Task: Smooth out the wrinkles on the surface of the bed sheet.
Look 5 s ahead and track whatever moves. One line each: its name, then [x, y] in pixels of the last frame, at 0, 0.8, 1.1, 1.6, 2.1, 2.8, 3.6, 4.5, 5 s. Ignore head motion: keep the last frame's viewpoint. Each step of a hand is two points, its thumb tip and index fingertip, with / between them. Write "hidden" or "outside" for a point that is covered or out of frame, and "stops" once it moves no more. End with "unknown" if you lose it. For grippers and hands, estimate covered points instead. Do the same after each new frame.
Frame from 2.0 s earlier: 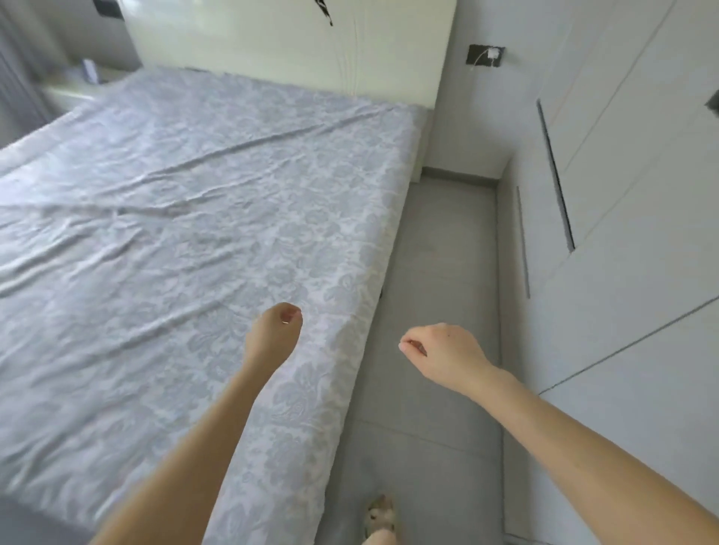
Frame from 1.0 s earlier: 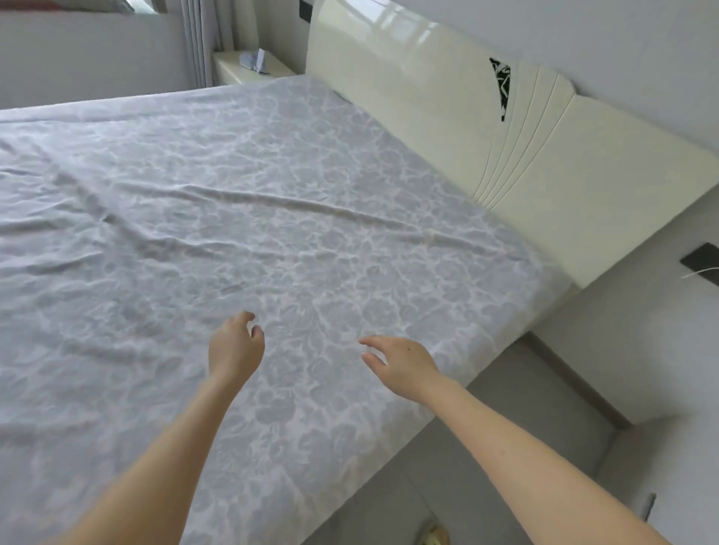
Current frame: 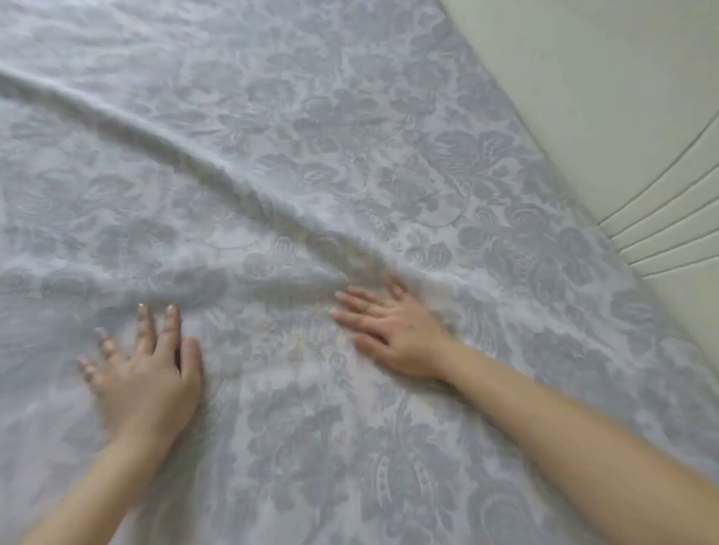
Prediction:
grey floral bed sheet: [292, 247] [285, 198] [270, 214] [292, 198] [303, 178] [347, 207] [306, 270] [242, 361] [112, 326]
left hand: [196, 339]/[175, 311] [325, 161]/[307, 145] [325, 179]/[303, 175] [302, 93]/[281, 77] [300, 64]/[278, 49] [394, 101]/[387, 83] [468, 278]/[444, 250] outside outside
right hand: [357, 329]/[336, 301] [437, 161]/[433, 155] [224, 91]/[204, 85] [360, 73]/[359, 66] [381, 120]/[367, 111] [423, 200]/[410, 190] [568, 274]/[573, 252] [674, 481]/[673, 428] outside

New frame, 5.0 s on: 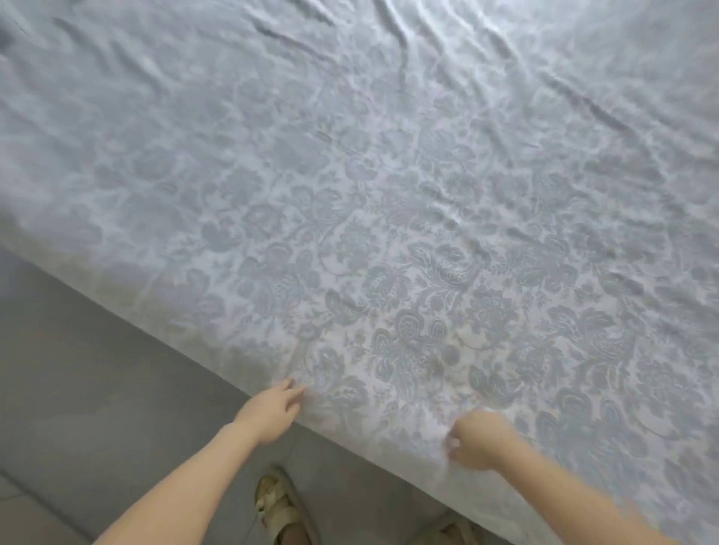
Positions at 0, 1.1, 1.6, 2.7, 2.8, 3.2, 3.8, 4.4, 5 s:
grey floral bed sheet: [382, 214] [232, 64] [232, 64] [232, 64] [232, 64] [256, 66] [292, 59] [339, 81] [317, 42]
left hand: [298, 397]/[304, 372] outside outside outside outside outside/[126, 4] outside outside outside
right hand: [448, 437]/[449, 425] outside outside outside outside/[8, 10] [93, 74]/[96, 95] outside outside outside

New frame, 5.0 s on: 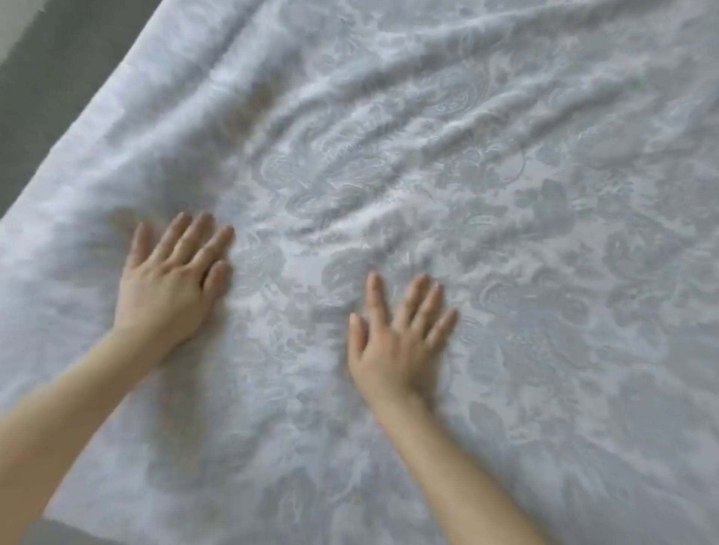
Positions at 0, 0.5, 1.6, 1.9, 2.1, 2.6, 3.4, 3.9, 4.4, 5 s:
grey floral bed sheet: [393, 247] [390, 255] [502, 214] [502, 214] [502, 214] [466, 145] [461, 96] [474, 43] outside outside
left hand: [226, 267]/[224, 234] [19, 361]/[30, 318] outside outside outside outside outside outside outside outside
right hand: [361, 319]/[381, 282] [248, 433]/[296, 398] [196, 248]/[252, 247] [256, 264]/[309, 277] [333, 265]/[369, 292] [440, 113]/[475, 131] outside [497, 6]/[523, 37] outside outside

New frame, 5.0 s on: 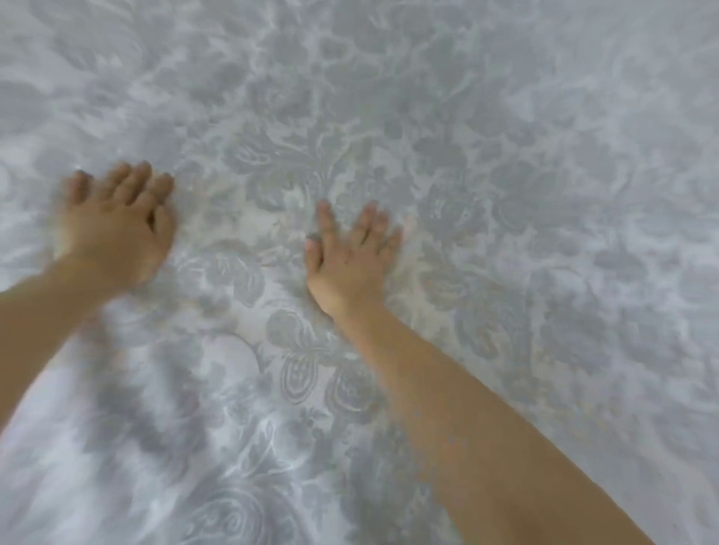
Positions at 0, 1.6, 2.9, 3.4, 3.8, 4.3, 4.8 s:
grey floral bed sheet: [359, 247] [577, 440] outside [353, 297] [287, 156] [287, 121] [249, 89]
left hand: [164, 210]/[162, 181] outside/[199, 475] outside [236, 359]/[245, 309] [63, 188]/[87, 207] [93, 32]/[102, 15] [96, 37]/[92, 16]
right hand: [319, 238]/[336, 203] outside/[593, 531] outside [501, 417]/[534, 407] [178, 247]/[209, 214] [204, 62]/[232, 45] [160, 5]/outside

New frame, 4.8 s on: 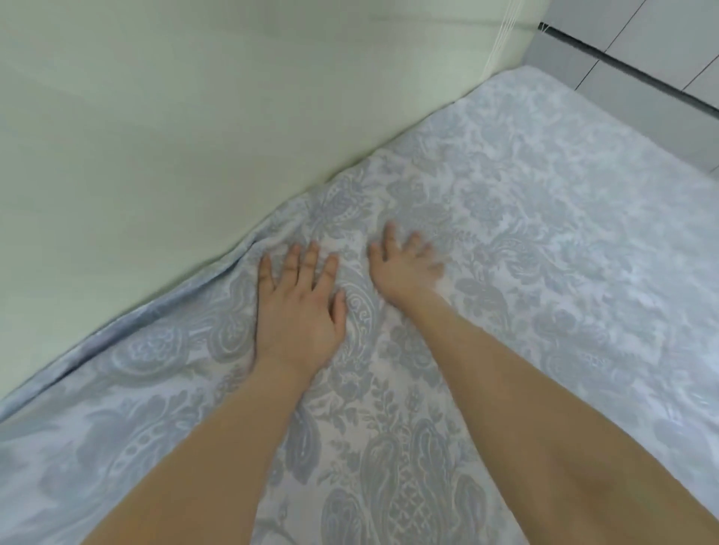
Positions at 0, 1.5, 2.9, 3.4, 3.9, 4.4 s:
grey floral bed sheet: [449, 326] [428, 422] [340, 412] [470, 513] outside outside
left hand: [337, 293]/[321, 259] [179, 359]/[189, 305] [38, 431]/[41, 436] outside outside outside
right hand: [380, 244]/[399, 227] [340, 332]/[348, 302] [52, 422]/[89, 436] [74, 439]/[87, 390] unknown

